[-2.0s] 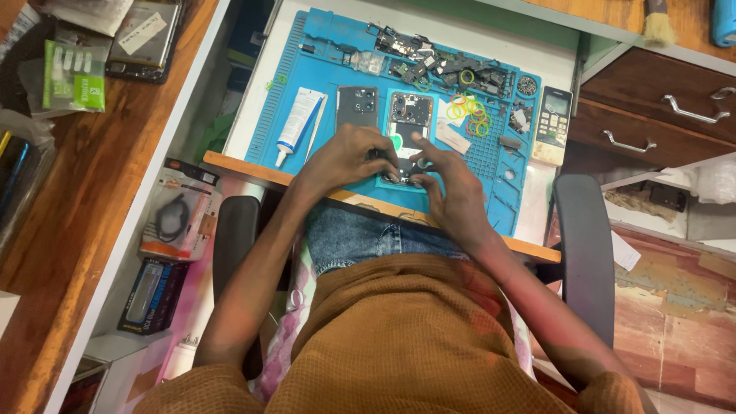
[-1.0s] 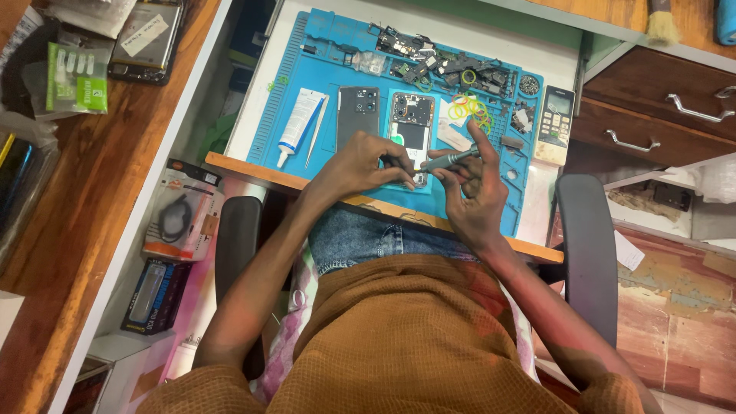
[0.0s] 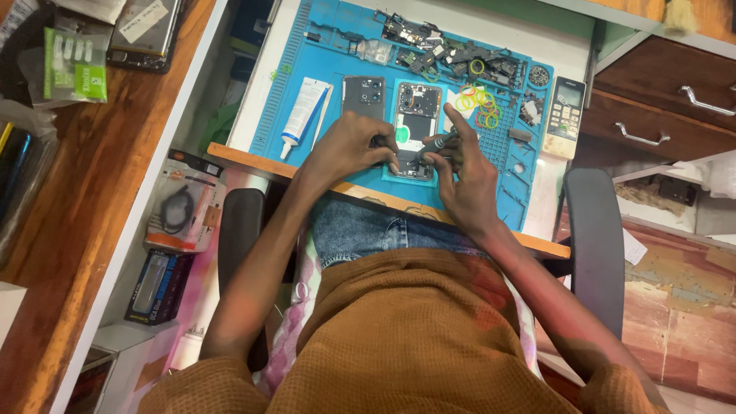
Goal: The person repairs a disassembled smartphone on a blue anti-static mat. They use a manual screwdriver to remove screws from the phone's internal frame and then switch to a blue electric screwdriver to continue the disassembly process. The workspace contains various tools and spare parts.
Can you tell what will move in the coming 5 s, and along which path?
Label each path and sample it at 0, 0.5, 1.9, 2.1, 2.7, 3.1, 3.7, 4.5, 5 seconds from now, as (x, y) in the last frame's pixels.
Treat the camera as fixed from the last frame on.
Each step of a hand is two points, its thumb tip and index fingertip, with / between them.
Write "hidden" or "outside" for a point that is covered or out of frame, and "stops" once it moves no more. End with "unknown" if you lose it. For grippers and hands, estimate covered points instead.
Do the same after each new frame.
blue-grey precision screwdriver: (438, 145) (423, 150) hidden (417, 154) (417, 156) (438, 146) (449, 148) stops
left hand: (396, 158)/(392, 152) (394, 153)/(394, 150) (393, 132)/(405, 119) (393, 134)/(406, 120) (394, 148)/(405, 128) (396, 154)/(410, 135) (416, 169)/(430, 138) stops
right hand: (431, 154)/(451, 107) (423, 161)/(422, 119) (429, 168)/(403, 141) (429, 160)/(409, 133) (417, 165)/(410, 134) (432, 154)/(459, 111) (441, 156)/(484, 110) (439, 156)/(479, 110) (437, 158)/(474, 114)

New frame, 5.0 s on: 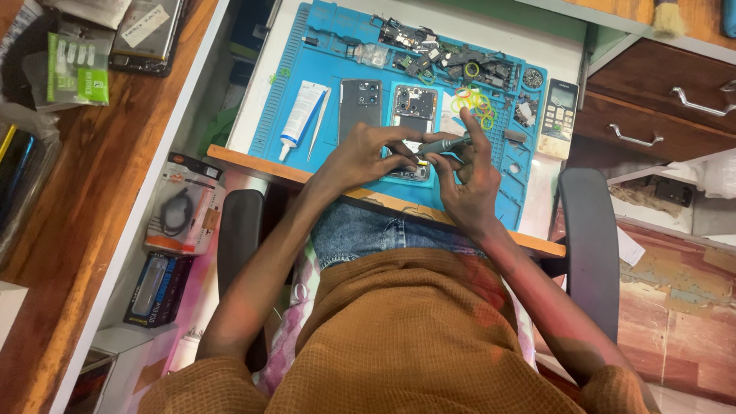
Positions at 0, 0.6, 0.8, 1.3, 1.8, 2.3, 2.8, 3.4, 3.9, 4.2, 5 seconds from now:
blue-grey precision screwdriver: (442, 146) (447, 143) (443, 145) (436, 145) (436, 145) (435, 144) (436, 143) (437, 143) (438, 143) (437, 143) (424, 150)
left hand: (414, 165)/(429, 135) (326, 64)/(327, 51) (335, 67)/(337, 55) (343, 71)/(343, 60) (347, 75)/(347, 64) (349, 77)/(350, 66) stops
right hand: (432, 156)/(467, 111) (443, 153)/(459, 105) (443, 154)/(455, 106) (435, 154)/(447, 107) (434, 155)/(447, 107) (434, 155)/(448, 105) (434, 154)/(449, 106) (433, 154)/(448, 106) (436, 153)/(452, 105) (434, 154)/(450, 105) (434, 161)/(419, 125)

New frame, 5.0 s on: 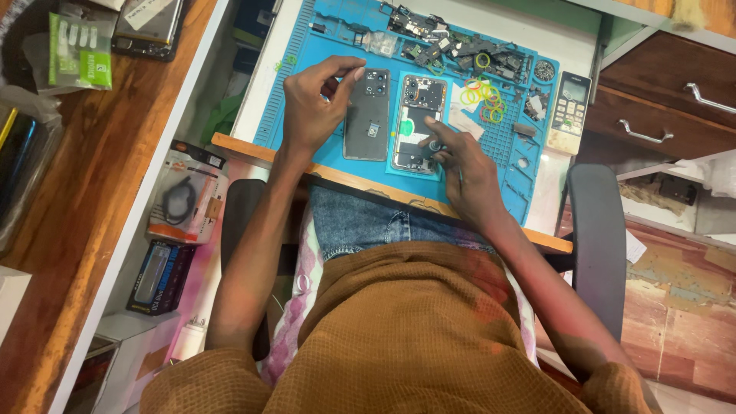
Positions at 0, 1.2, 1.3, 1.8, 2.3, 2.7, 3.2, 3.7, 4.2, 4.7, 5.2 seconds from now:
blue-grey precision screwdriver: (434, 145) (434, 142) (433, 144) (432, 142) (438, 130) (402, 91) (381, 102) (358, 103) (430, 70) (460, 112) (465, 114)
left hand: (360, 71)/(361, 61) (354, 69)/(356, 57) (354, 68)/(355, 58) (352, 70)/(355, 58) (348, 66)/(349, 55) (343, 65)/(342, 54) (341, 63)/(341, 55) (337, 62)/(337, 52) (367, 88)/(366, 87) (372, 103)/(371, 88) (426, 145)/(421, 124)
right hand: (443, 156)/(430, 119) (435, 151)/(430, 117) (439, 154)/(433, 116) (441, 150)/(425, 115) (435, 136)/(450, 88) (395, 101)/(412, 44) (379, 110)/(388, 53) (353, 115)/(356, 56) (416, 80)/(454, 35) (457, 112)/(493, 75) (456, 117)/(496, 76)

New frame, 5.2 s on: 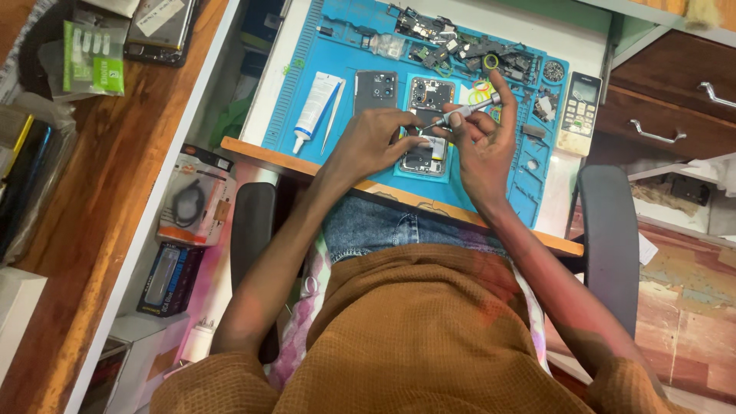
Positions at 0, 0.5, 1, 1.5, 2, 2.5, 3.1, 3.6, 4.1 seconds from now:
blue-grey precision screwdriver: (463, 112) (467, 112) (466, 112) (466, 113) (472, 140) (477, 147) (474, 148) stops
left hand: (425, 143)/(421, 122) (423, 138)/(423, 126) (422, 137)/(423, 126) (422, 138)/(425, 127) (406, 124)/(410, 121) (405, 125)/(407, 122) (408, 128)/(409, 125) stops
right hand: (454, 115)/(495, 73) (458, 116)/(501, 74) (458, 117)/(502, 73) (457, 117)/(502, 73) (464, 143)/(498, 97) (470, 151)/(503, 104) (470, 154)/(496, 105) (469, 154)/(498, 105) (465, 153)/(491, 105)

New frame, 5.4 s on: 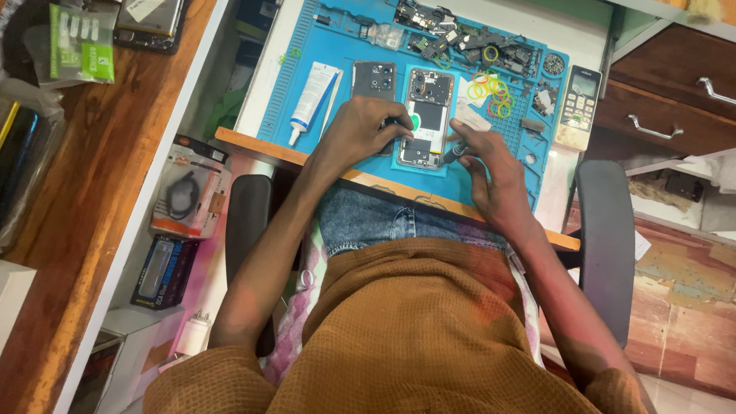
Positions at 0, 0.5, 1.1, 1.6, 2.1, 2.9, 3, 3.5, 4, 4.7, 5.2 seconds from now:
blue-grey precision screwdriver: (458, 149) (456, 152) (454, 152) (479, 142) (479, 140) (479, 140) (480, 140) (457, 134) (452, 135) (431, 145) (431, 145)
left hand: (410, 132)/(411, 124) (418, 144)/(415, 132) (416, 140)/(415, 128) (433, 161)/(434, 148) (436, 164)/(437, 150) (436, 164)/(435, 151) (433, 159)/(434, 150) (403, 120)/(402, 115) (407, 137)/(406, 128) (406, 150)/(409, 142) (400, 139)/(403, 126)
right hand: (467, 164)/(455, 123) (456, 160)/(451, 126) (453, 161)/(451, 128) (472, 150)/(500, 103) (467, 147)/(513, 97) (466, 148)/(515, 99) (468, 146)/(516, 98) (448, 143)/(480, 91) (443, 144)/(473, 91) (433, 157)/(428, 116) (432, 155)/(404, 127)

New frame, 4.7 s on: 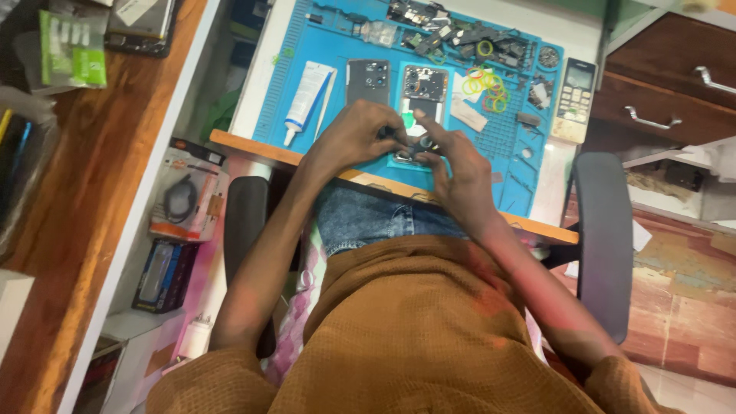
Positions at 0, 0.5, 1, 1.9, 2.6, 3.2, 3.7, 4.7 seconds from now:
blue-grey precision screwdriver: (423, 143) (423, 142) (424, 142) (421, 141) (420, 144) (426, 138) (431, 133) (446, 130)
left hand: (399, 148)/(403, 140) (393, 137)/(395, 124) (394, 137)/(393, 128) (392, 142)/(393, 132) (393, 143)/(394, 134) (395, 143)/(395, 131) (399, 146)/(399, 137) (414, 158)/(415, 144)
right hand: (426, 155)/(419, 113) (425, 153)/(395, 125) (429, 158)/(419, 122) (417, 160)/(414, 121) (420, 153)/(413, 123) (426, 156)/(405, 129) (427, 147)/(441, 97) (439, 139)/(472, 88)

